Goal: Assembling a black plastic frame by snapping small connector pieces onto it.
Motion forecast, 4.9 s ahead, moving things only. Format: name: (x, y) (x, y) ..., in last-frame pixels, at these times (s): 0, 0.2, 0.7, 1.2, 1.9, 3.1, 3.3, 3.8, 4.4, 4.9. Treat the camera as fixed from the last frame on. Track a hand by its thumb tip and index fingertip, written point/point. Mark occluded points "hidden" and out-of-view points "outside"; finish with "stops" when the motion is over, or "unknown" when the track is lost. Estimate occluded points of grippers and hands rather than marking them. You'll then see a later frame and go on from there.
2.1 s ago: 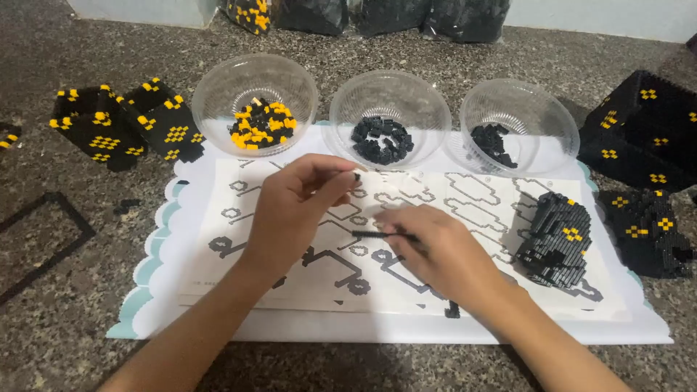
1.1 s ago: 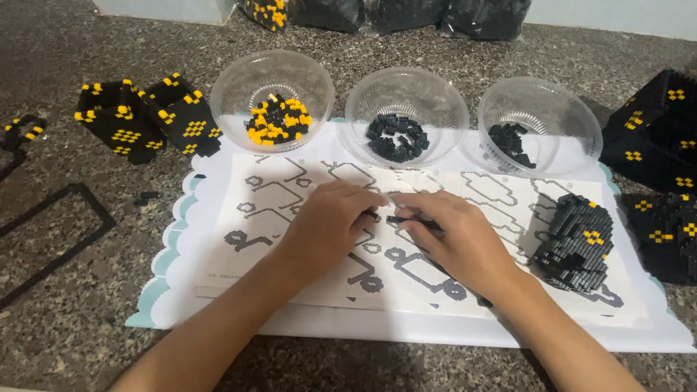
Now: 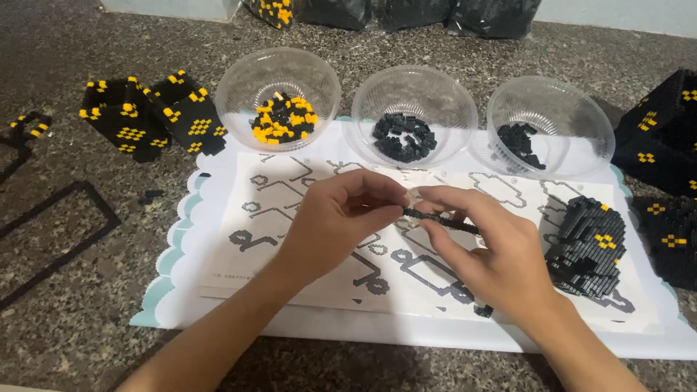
small black connector piece: (406, 210) (408, 210) (407, 210) (406, 211) (406, 210) (405, 213) (406, 214) (409, 220) (408, 223) (407, 225)
right hand: (424, 227)/(425, 196) (426, 227)/(425, 194) (426, 225)/(425, 195) (425, 227)/(428, 192) (426, 226)/(429, 194) (424, 229)/(427, 192) (425, 230)/(428, 193) (421, 235)/(420, 196) (419, 237)/(418, 194) (418, 242)/(420, 192)

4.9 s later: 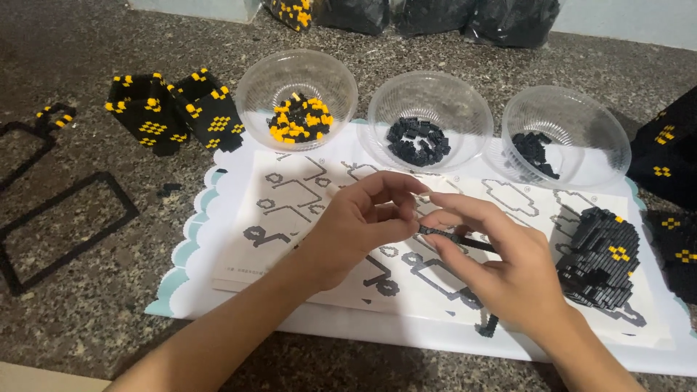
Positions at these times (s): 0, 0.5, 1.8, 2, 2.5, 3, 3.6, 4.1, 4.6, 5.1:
L-shaped black brick frame: (464, 240) (463, 236) (458, 235) (459, 234) (459, 237) (459, 237) (497, 244) stops
small white plastic hammer: hidden hidden (402, 220) (407, 218) (410, 217) (411, 215) (403, 206) (394, 198) stops
left hand: (415, 224)/(423, 194) (399, 227)/(403, 188) (400, 221)/(406, 216) (400, 221)/(407, 216) (400, 221)/(407, 213) (402, 218)/(408, 212) (391, 220)/(393, 215) (387, 197)/(391, 188) stops
right hand: (433, 247)/(438, 197) (438, 236)/(432, 200) (439, 241)/(429, 207) (439, 240)/(429, 205) (437, 240)/(429, 205) (438, 242)/(429, 211) (468, 223)/(468, 190) outside outside outside

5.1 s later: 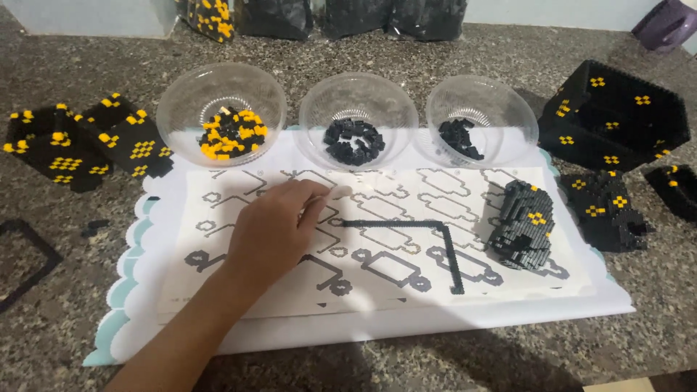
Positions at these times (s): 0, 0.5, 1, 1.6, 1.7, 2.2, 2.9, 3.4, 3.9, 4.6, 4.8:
L-shaped black brick frame: (423, 224) (423, 224) (423, 224) (415, 219) (414, 220) (410, 226) (421, 227) (422, 237) (424, 260) (395, 243) (395, 245)
small white plastic hammer: (326, 197) (324, 197) (303, 203) (266, 214) stops
short black brick strip: hidden hidden hidden hidden hidden hidden (350, 214) (353, 213) (347, 205) (380, 211) (389, 210)
left hand: (322, 201)/(326, 190) (318, 200)/(321, 190) (346, 226)/(352, 198) (356, 218)/(359, 191) (357, 220)/(358, 190) (364, 235)/(361, 196) (369, 227)/(367, 212) (384, 228)/(374, 210) (380, 227)/(376, 213) (365, 226)/(374, 207) (363, 220)/(369, 200)
right hand: (607, 346)/(596, 339) (632, 370)/(626, 349) (404, 226)/(393, 191) (400, 226)/(388, 211) (404, 225)/(390, 211) (398, 230)/(383, 212) (406, 237)/(387, 225) (406, 237)/(385, 233) (404, 216)/(389, 213) (407, 198)/(392, 186) (398, 222)/(388, 203)

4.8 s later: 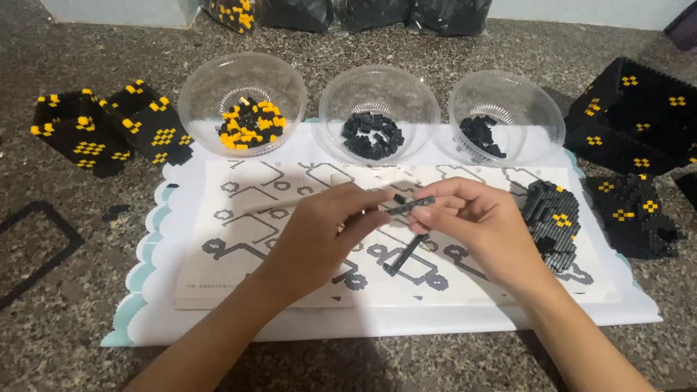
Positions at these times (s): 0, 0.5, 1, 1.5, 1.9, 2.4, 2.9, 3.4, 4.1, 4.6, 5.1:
L-shaped black brick frame: (415, 241) (415, 241) (416, 240) (424, 209) (436, 228) (431, 233) (427, 234) (427, 234) (423, 231) (425, 227) (429, 226)
small white plastic hammer: (294, 200) (294, 200) (294, 200) (294, 200) (294, 200) (294, 200) (294, 200) (294, 200) (335, 194) (376, 216) (384, 216)
short black brick strip: (411, 205) (412, 200) (408, 204) (364, 216) (367, 228) (371, 231) (383, 231) (383, 230) hidden hidden hidden
left hand: (384, 214)/(391, 194) (373, 210)/(385, 193) (376, 210)/(387, 193) (351, 214)/(357, 201) (358, 229)/(366, 214) (369, 231)/(379, 210) (370, 234)/(379, 221) (368, 233)/(377, 223) (339, 197)/(337, 173) (356, 220)/(367, 216) (370, 227)/(368, 217)
right hand: (419, 217)/(409, 198) (426, 213)/(418, 198) (421, 215)/(412, 202) (415, 216)/(405, 199) (419, 238)/(405, 222) (409, 236)/(398, 222) (406, 238)/(392, 220) (409, 241)/(386, 208) (414, 237)/(397, 199) (409, 232)/(397, 207) (408, 233)/(396, 204)

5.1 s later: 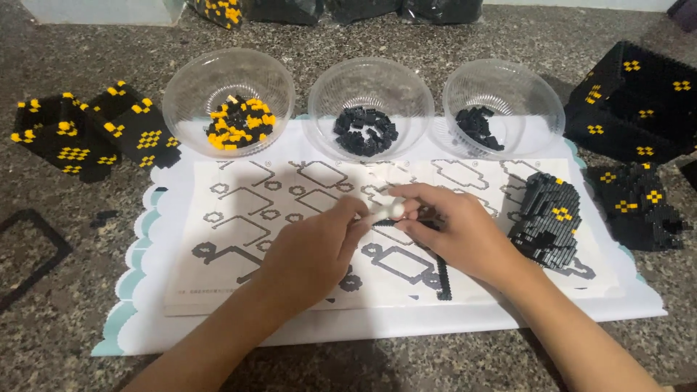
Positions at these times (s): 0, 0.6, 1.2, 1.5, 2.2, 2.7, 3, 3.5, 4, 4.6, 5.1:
L-shaped black brick frame: (425, 223) (430, 224) (427, 223) (425, 225) (425, 222) (414, 207) (417, 195) (412, 186) (412, 177) (416, 188) (414, 195)
left hand: (362, 226)/(361, 215) (355, 230)/(352, 233) (359, 233)/(358, 235) (357, 223)/(360, 223) (356, 230)/(353, 239) (323, 165)/(330, 187) (339, 189)/(342, 181) (329, 176)/(327, 162) (337, 186)/(332, 172) (352, 195)/(347, 182) (353, 199)/(348, 185)
right hand: (402, 231)/(390, 201) (404, 230)/(389, 209) (401, 231)/(389, 206) (401, 232)/(388, 211) (402, 232)/(388, 204) (424, 212)/(415, 172) (423, 208)/(427, 164) (449, 194)/(421, 191) (445, 186)/(421, 182) (438, 190)/(420, 190) (431, 198)/(412, 199)

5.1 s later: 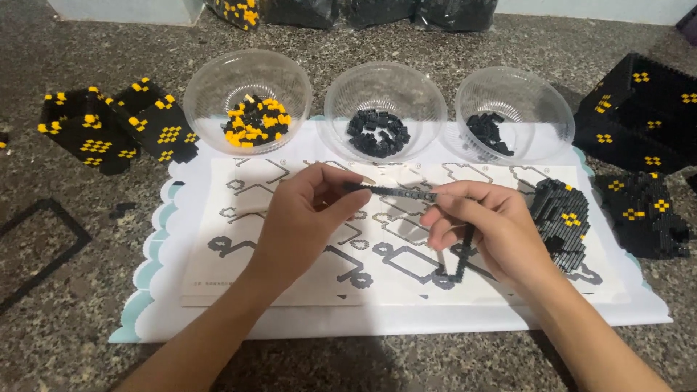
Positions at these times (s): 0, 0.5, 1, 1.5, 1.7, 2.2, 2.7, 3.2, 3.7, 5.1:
L-shaped black brick frame: (427, 196) (431, 192) (438, 193) (446, 191) (447, 191) (441, 195) (441, 193) (436, 190) (437, 196) (440, 187)
left hand: (368, 198)/(363, 184) (358, 187)/(359, 173) (356, 190)/(359, 176) (348, 186)/(351, 175) (353, 189)/(357, 177) (357, 192)/(361, 183) (359, 193)/(366, 172) (350, 188)/(361, 167) (362, 198)/(369, 179) (347, 181)/(352, 169)
right hand: (444, 200)/(424, 200) (453, 194)/(432, 197) (460, 183)/(442, 210) (481, 177)/(439, 184) (476, 179)/(437, 187) (453, 199)/(430, 189) (459, 196)/(437, 189) (459, 196)/(440, 190) (456, 199)/(435, 191) (453, 203)/(433, 183)

